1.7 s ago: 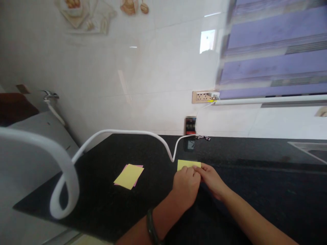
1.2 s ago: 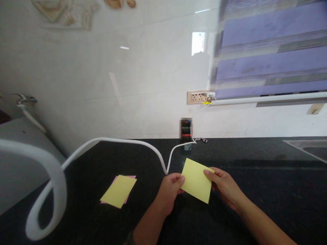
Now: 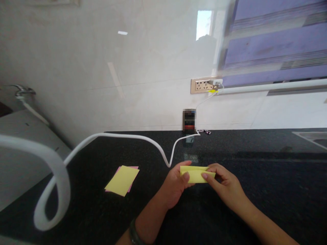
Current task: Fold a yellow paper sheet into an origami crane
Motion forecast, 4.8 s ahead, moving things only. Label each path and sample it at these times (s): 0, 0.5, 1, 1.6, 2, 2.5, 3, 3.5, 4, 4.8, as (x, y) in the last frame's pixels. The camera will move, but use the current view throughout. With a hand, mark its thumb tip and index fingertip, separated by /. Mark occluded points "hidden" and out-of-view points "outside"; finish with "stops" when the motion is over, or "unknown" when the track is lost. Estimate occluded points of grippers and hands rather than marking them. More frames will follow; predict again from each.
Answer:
yellow square paper sheet: (197, 175) (195, 174) (194, 174) (194, 174) (194, 174) (196, 184) (198, 193) (196, 191) (196, 187) (196, 187)
left hand: (188, 171)/(191, 164) (190, 173)/(189, 168) (189, 172)/(189, 170) (188, 169)/(190, 170) (188, 169)/(190, 169) (190, 174)/(191, 174) (192, 184)/(193, 189) (190, 193)/(193, 179) (188, 190)/(194, 179) (189, 189)/(194, 180)
right hand: (206, 175)/(206, 175) (205, 172)/(205, 164) (205, 172)/(204, 178) (205, 171)/(204, 178) (205, 171)/(205, 179) (204, 176)/(208, 184) (200, 177)/(203, 184) (197, 176)/(200, 181) (197, 173)/(199, 177) (197, 174)/(199, 177)

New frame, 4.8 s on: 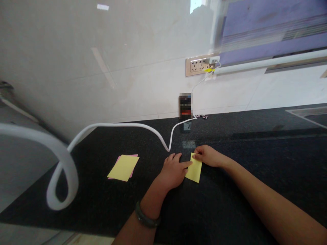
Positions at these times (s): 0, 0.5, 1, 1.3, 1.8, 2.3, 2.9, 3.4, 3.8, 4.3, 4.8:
yellow square paper sheet: (194, 168) (194, 168) (193, 168) (193, 167) (193, 167) (193, 167) (193, 165) (190, 156) stops
left hand: (187, 170)/(192, 162) (188, 170)/(192, 162) (186, 168)/(191, 161) (186, 168)/(191, 160) (192, 161)/(191, 163) (191, 161)/(190, 163) (192, 162)/(191, 164) (187, 155)/(187, 157) stops
right hand: (195, 157)/(197, 160) (194, 157)/(197, 160) (194, 156)/(197, 160) (194, 156)/(197, 159) (193, 155)/(194, 158) (193, 153)/(194, 158) (193, 152)/(193, 155) (188, 156)/(186, 158) stops

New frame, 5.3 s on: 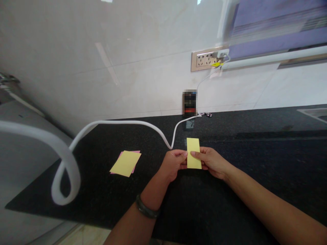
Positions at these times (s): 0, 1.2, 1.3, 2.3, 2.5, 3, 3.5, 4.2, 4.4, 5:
left hand: (188, 152)/(189, 155) (187, 153)/(187, 153) (187, 156)/(188, 154) (195, 171)/(192, 156) (200, 178)/(193, 156) unknown
right hand: (191, 153)/(189, 155) (192, 154)/(191, 157) (193, 156)/(193, 158) (192, 158)/(191, 158) (193, 155)/(199, 158) (206, 163)/(195, 160) (214, 161)/(203, 159) (206, 154)/(197, 152) (203, 149)/(194, 147) (210, 161)/(203, 159)

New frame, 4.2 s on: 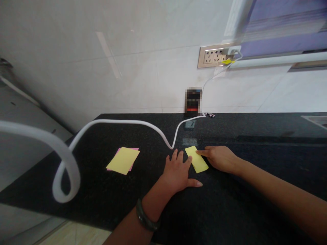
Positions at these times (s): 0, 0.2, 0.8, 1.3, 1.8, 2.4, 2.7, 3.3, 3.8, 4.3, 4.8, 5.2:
right hand: (207, 156)/(197, 153) (204, 151)/(195, 148) (211, 163)/(203, 161) (219, 168)/(205, 163) (229, 182)/(211, 176) (212, 174)/(201, 166) (213, 175)/(202, 163) (210, 168)/(204, 170) (208, 170)/(204, 166) (207, 162)/(210, 169) (205, 161)/(209, 167) (206, 159)/(209, 165)

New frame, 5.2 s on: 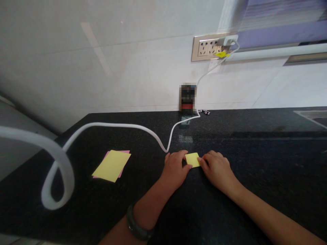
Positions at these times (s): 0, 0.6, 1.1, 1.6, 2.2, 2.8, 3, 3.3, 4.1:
left hand: (191, 166)/(190, 152) (190, 164)/(188, 156) (191, 165)/(192, 162) (190, 167)/(190, 163) (189, 165)/(189, 162) (189, 167)/(189, 162) (190, 161)/(182, 149) (188, 156)/(188, 158) (189, 157)/(189, 160)
right hand: (201, 159)/(204, 165) (199, 156)/(203, 161) (197, 156)/(203, 162) (197, 156)/(204, 163) (197, 156)/(200, 158) (197, 156)/(197, 156) (196, 155)/(197, 153) (197, 156)/(195, 154) (197, 154)/(196, 159)

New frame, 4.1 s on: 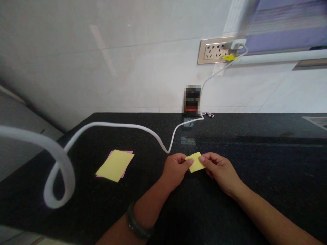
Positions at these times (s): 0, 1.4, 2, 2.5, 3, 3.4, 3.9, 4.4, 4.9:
yellow square paper sheet: (195, 162) (197, 166) stops
left hand: (193, 160)/(192, 163) (194, 164)/(192, 165) (197, 178)/(197, 163) (202, 186)/(197, 163) stops
right hand: (202, 157)/(199, 162) (201, 157)/(200, 163) (200, 160)/(200, 166) (212, 167)/(201, 164) (220, 182)/(204, 171) (217, 181)/(202, 172) (212, 184)/(199, 174) (209, 182)/(194, 174) (208, 183)/(193, 173)

